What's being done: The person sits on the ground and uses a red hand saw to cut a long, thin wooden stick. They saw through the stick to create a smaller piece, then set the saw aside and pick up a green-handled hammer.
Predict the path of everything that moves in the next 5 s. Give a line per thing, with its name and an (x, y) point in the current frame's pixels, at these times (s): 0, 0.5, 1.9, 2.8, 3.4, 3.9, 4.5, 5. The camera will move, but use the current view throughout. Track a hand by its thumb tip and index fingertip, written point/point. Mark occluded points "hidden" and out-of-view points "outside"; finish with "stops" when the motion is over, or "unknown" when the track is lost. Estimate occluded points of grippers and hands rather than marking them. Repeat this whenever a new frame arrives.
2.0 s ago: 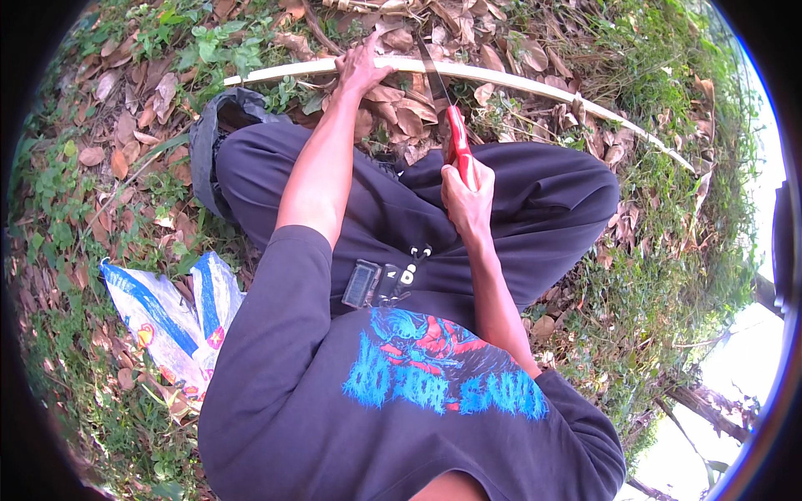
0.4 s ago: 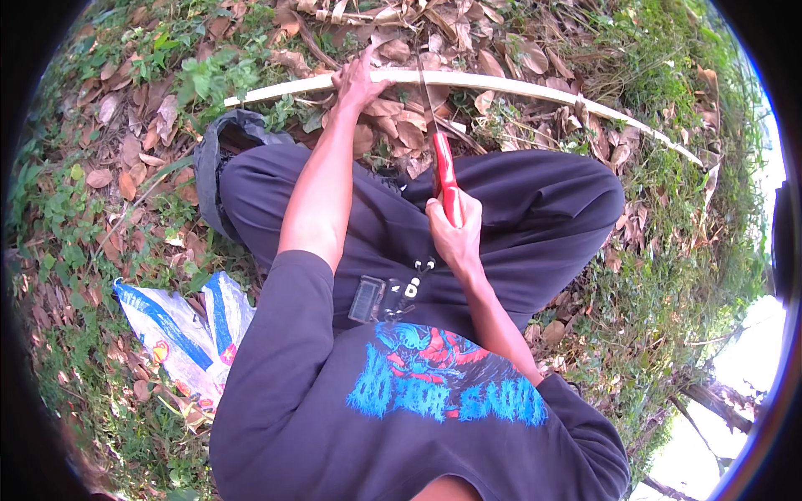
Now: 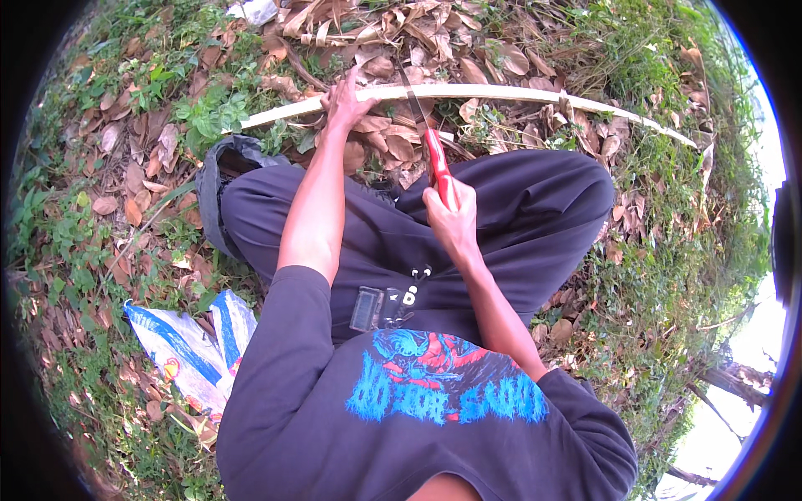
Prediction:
red-handled hand saw: (430, 133) (423, 122) (418, 127) (430, 132) (426, 125) (434, 135) (413, 128) (429, 121)
left hand: (379, 100)/(356, 65) (378, 106)/(354, 69) (375, 102)/(354, 68) (370, 107)/(361, 86) stops
right hand: (428, 191)/(437, 205) (424, 175)/(434, 187) (408, 176)/(417, 188) (435, 177)/(442, 181) (419, 169)/(418, 181) (435, 180)/(443, 201) (409, 174)/(413, 190) (431, 163)/(435, 176)

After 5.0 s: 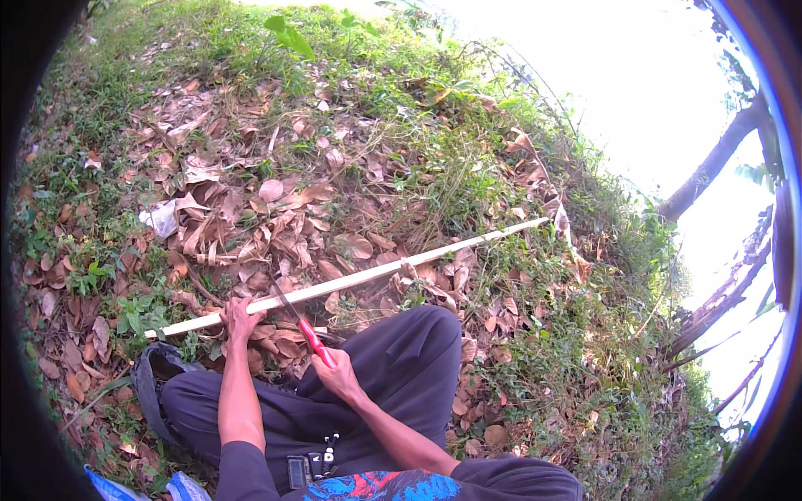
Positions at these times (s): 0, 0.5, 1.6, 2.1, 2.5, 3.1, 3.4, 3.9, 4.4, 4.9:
right hand: (313, 355)/(320, 364) (309, 361)/(320, 371) (307, 359)/(315, 368) (305, 353)/(315, 363) (313, 370)/(320, 381) (310, 372)/(318, 381) (310, 374)/(317, 383) (311, 371)/(317, 380) (305, 361)/(313, 371) (308, 354)/(315, 364)

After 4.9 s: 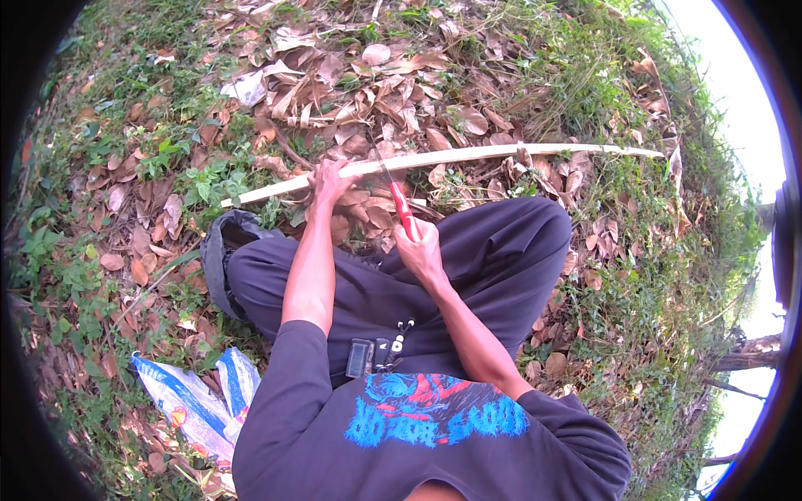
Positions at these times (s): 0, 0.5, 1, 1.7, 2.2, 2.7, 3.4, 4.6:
red-handled hand saw: (393, 187) (391, 186) (381, 180) (403, 208) (396, 205) (400, 205) (401, 210) (395, 188)
right hand: (400, 227)/(405, 238) (398, 226)/(405, 240) (382, 219)/(392, 231) (408, 256)/(414, 270) (401, 252)/(406, 264) (403, 254)/(408, 264) (406, 259)/(412, 270) (398, 234)/(405, 245)

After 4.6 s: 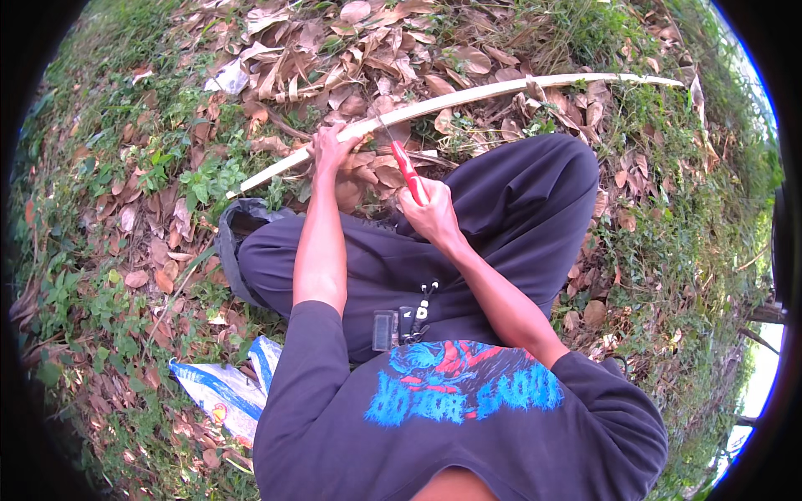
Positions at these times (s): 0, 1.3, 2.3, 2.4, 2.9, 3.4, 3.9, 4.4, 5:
left hand: (360, 141)/(344, 127) (362, 142)/(344, 127) (360, 139)/(343, 124) (357, 139)/(342, 125) (359, 140)/(344, 126) (353, 133)/(363, 143) (413, 179)/(388, 170) (418, 188)/(399, 186) (397, 180)/(382, 176)
right hand: (408, 193)/(416, 204) (404, 185)/(415, 196) (408, 205)/(419, 215) (401, 206)/(411, 216) (411, 171)/(423, 183) (398, 185)/(409, 171) (420, 111)/(420, 98) (400, 127)/(408, 109) (395, 129)/(407, 108)

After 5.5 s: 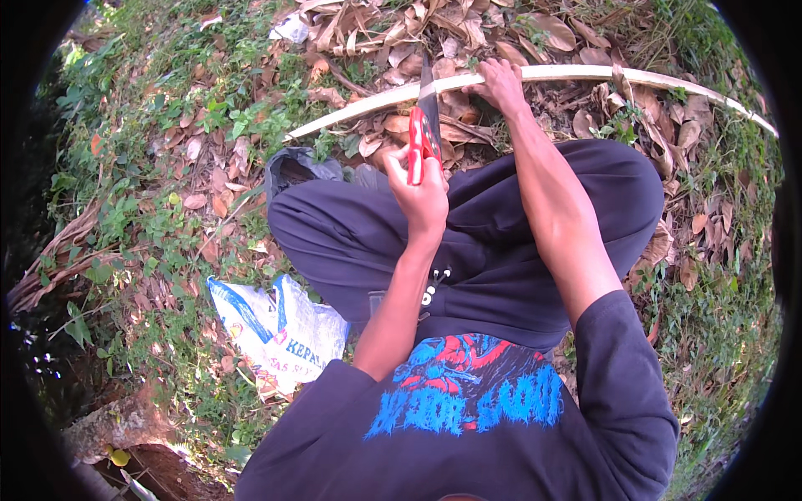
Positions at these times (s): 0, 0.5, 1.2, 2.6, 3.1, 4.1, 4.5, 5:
red-handled hand saw: (424, 119) (418, 121) (419, 136) (405, 111) (419, 136) (318, 163) (342, 144) (329, 130)
left hand: (433, 159)/(417, 154) (426, 164)/(411, 160) (428, 185)/(412, 179) (407, 150)/(393, 145) (433, 190)/(414, 182) (309, 214)/(300, 205) (335, 199)/(319, 185) (330, 178)/(312, 167)
right hand: (461, 90)/(480, 71) (459, 90)/(476, 73) (460, 82)/(474, 67) (456, 86)/(474, 69) (454, 87)/(471, 71) (456, 82)/(468, 74) (453, 73)/(472, 77) (456, 61)/(479, 72)

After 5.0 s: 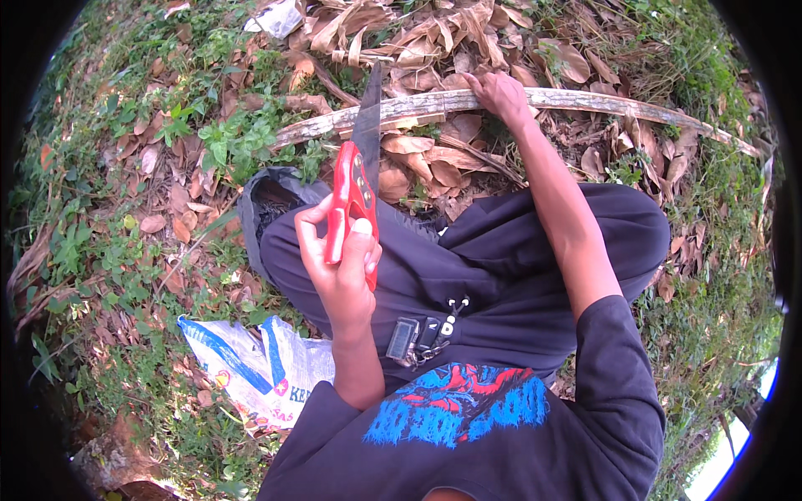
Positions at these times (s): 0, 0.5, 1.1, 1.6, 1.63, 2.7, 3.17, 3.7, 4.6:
red-handled hand saw: (360, 159) (446, 161) (484, 168) (473, 176) (472, 178) (474, 183) (462, 192) (482, 191) (457, 167)
long thin wooden stick: (516, 98) (500, 117) (500, 117) (502, 97) (505, 99) (490, 99) (490, 97) (485, 97) (526, 89)
left hand: (363, 223)/(334, 205) (479, 236)/(447, 203) (404, 152)/(417, 141) (393, 98)/(379, 88) (392, 99)/(381, 90) (352, 119)/(361, 97) (356, 117)/(359, 104) (364, 115)/(351, 87) (372, 107)/(355, 89)
right hand: (467, 76)/(487, 90) (510, 207)/(512, 205) (493, 229)/(506, 224) (471, 231)/(485, 242) (472, 231)/(483, 241) (490, 230)/(490, 238) (485, 243)/(482, 256) (500, 249)/(496, 253) (452, 232)/(459, 244)

